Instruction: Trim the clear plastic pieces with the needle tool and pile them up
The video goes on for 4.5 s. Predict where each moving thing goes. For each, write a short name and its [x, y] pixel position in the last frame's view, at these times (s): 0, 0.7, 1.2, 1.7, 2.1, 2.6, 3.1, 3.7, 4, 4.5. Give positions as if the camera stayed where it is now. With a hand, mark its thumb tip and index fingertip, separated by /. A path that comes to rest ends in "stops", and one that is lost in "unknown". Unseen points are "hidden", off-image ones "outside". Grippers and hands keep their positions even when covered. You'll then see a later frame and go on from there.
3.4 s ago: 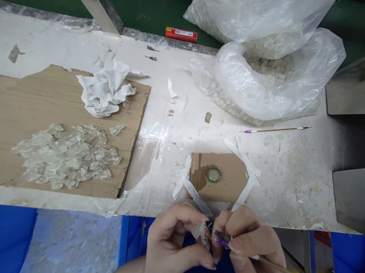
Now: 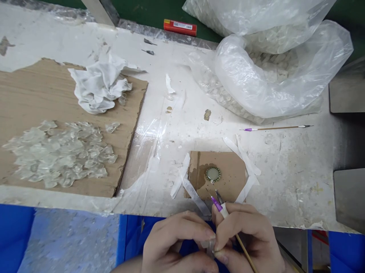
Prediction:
wooden needle tool with purple tip: [236, 235] [238, 242] [237, 242] [237, 241] [239, 241] [240, 242] [236, 234] [234, 232] [235, 233] [235, 237]
left hand: outside/[219, 240] [213, 270]/[225, 245] [206, 260]/[223, 247] [209, 268]/[225, 251] [210, 269]/[228, 252] [211, 268]/[228, 252] [212, 260]/[224, 237] [214, 264]/[221, 240] [214, 260]/[224, 237] outside/[219, 236]
right hand: [205, 253]/[217, 263] [208, 248]/[211, 264] [209, 256]/[213, 267] [209, 255]/[213, 269] [219, 258]/[213, 265] [208, 254]/[216, 263] [205, 240]/[216, 253] [205, 249]/[212, 257] [205, 245]/[219, 258] [212, 252]/[208, 255]

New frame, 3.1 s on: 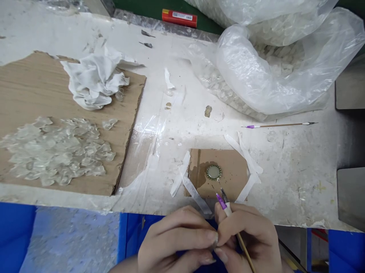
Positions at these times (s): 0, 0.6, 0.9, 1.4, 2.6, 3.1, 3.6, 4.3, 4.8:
wooden needle tool with purple tip: [238, 235] [236, 233] [237, 234] [237, 239] [236, 234] [253, 205] [293, 201] [263, 207] [262, 212]
clear plastic piece: [213, 246] [209, 246] [212, 248] [206, 248] [210, 242] [51, 138] hidden hidden hidden
left hand: [213, 262]/[226, 240] [216, 266]/[223, 242] [215, 262]/[226, 239] outside/[221, 238] [210, 262]/[217, 239] [151, 181]/[155, 162] [160, 171]/[181, 160] [191, 194]/[195, 196] [180, 193]/[192, 193]
right hand: [206, 241]/[217, 255] [206, 250]/[213, 258] [206, 246]/[220, 260] [213, 254]/[209, 257] [212, 262]/[213, 259] [260, 204]/[232, 183] [227, 181]/[223, 179] [222, 177]/[217, 178] [223, 179]/[218, 180]

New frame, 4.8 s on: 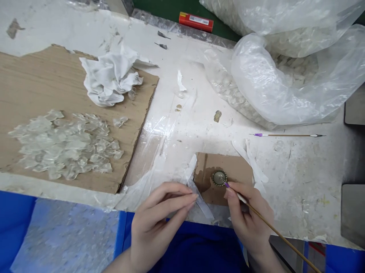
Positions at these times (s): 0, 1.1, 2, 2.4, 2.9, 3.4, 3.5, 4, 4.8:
wooden needle tool with purple tip: [270, 226] [265, 245] [265, 244] [270, 229] [287, 239] [277, 256] [282, 252] [276, 226] [286, 236]
clear plastic piece: hidden [211, 217] [213, 216] [210, 218] [212, 223] [213, 224] [214, 224] [212, 220] [212, 226]
left hand: [186, 198]/[199, 200] [204, 216]/[206, 224] [202, 217]/[213, 214] [209, 214]/[213, 214] [211, 218]/[212, 217] [215, 220]/[218, 220] [214, 221]/[217, 219] [217, 228]/[214, 216] [221, 232]/[217, 227]
right hand: [230, 187]/[224, 188] [221, 223]/[221, 226] [230, 223]/[226, 221] [231, 192]/[227, 192] [241, 234]/[233, 231] [235, 245]/[225, 243] [245, 243]/[234, 239] [233, 195]/[229, 195] [243, 231]/[233, 231]

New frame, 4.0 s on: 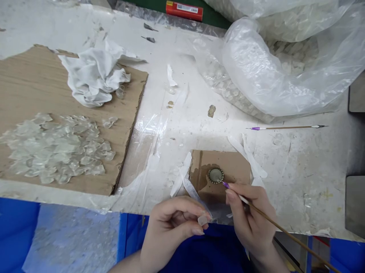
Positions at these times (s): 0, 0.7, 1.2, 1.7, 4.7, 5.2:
wooden needle tool with purple tip: [274, 224] [283, 235] [283, 235] [285, 229] hidden hidden
clear plastic piece: [204, 219] [205, 225] [206, 226] [205, 221] [226, 243] [224, 240]
left hand: [210, 227]/[207, 215] [214, 232]/[210, 227] [215, 228]/[211, 228] [210, 222]/[210, 222] [236, 250]/[234, 248] [225, 254]/[229, 253]
right hand: [228, 192]/[224, 193] [237, 231]/[225, 231] [237, 227]/[226, 228] [250, 222]/[238, 224] unknown

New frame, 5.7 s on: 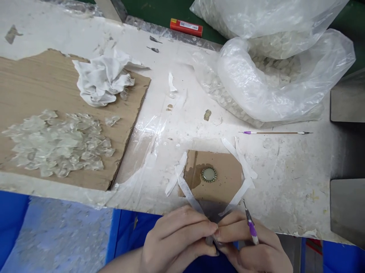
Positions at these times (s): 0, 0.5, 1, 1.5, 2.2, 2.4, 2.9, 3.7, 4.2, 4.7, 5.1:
wooden needle tool with purple tip: hidden [242, 227] [240, 215] [235, 218] [254, 208] [257, 211] [263, 214] [232, 219] [231, 215] [237, 219] [233, 230]
clear plastic piece: [210, 239] [197, 229] [191, 215] [188, 202] [188, 218] [189, 218] [188, 217] [188, 216] [192, 226] [197, 226] [191, 234]
clear plastic piece: hidden [215, 210] hidden hidden hidden hidden hidden [213, 210] [210, 218] [207, 227] [204, 235]
left hand: [216, 250]/[222, 229] [206, 245]/[209, 219] [198, 219]/[207, 209] [190, 206]/[192, 190] [192, 227]/[199, 207] [194, 230]/[200, 208] [194, 226]/[201, 206] [189, 216]/[200, 210] [203, 245]/[203, 211] [206, 236]/[208, 211] [194, 256]/[198, 220]

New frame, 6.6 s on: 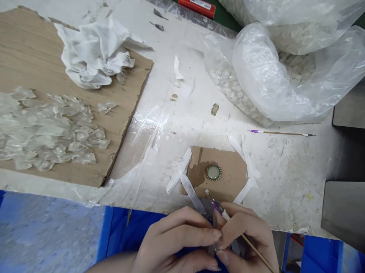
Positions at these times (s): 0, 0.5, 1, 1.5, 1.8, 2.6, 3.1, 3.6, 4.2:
wooden needle tool with purple tip: [244, 237] [244, 240] [247, 247] outside hidden hidden hidden hidden hidden
clear plastic piece: [216, 245] [216, 254] outside outside hidden hidden hidden hidden hidden
left hand: [216, 265]/[223, 240] [212, 264]/[231, 246] [220, 259]/[229, 234] unknown
right hand: [206, 245]/[219, 256] [212, 254]/[213, 266] [215, 256]/[211, 267] unknown

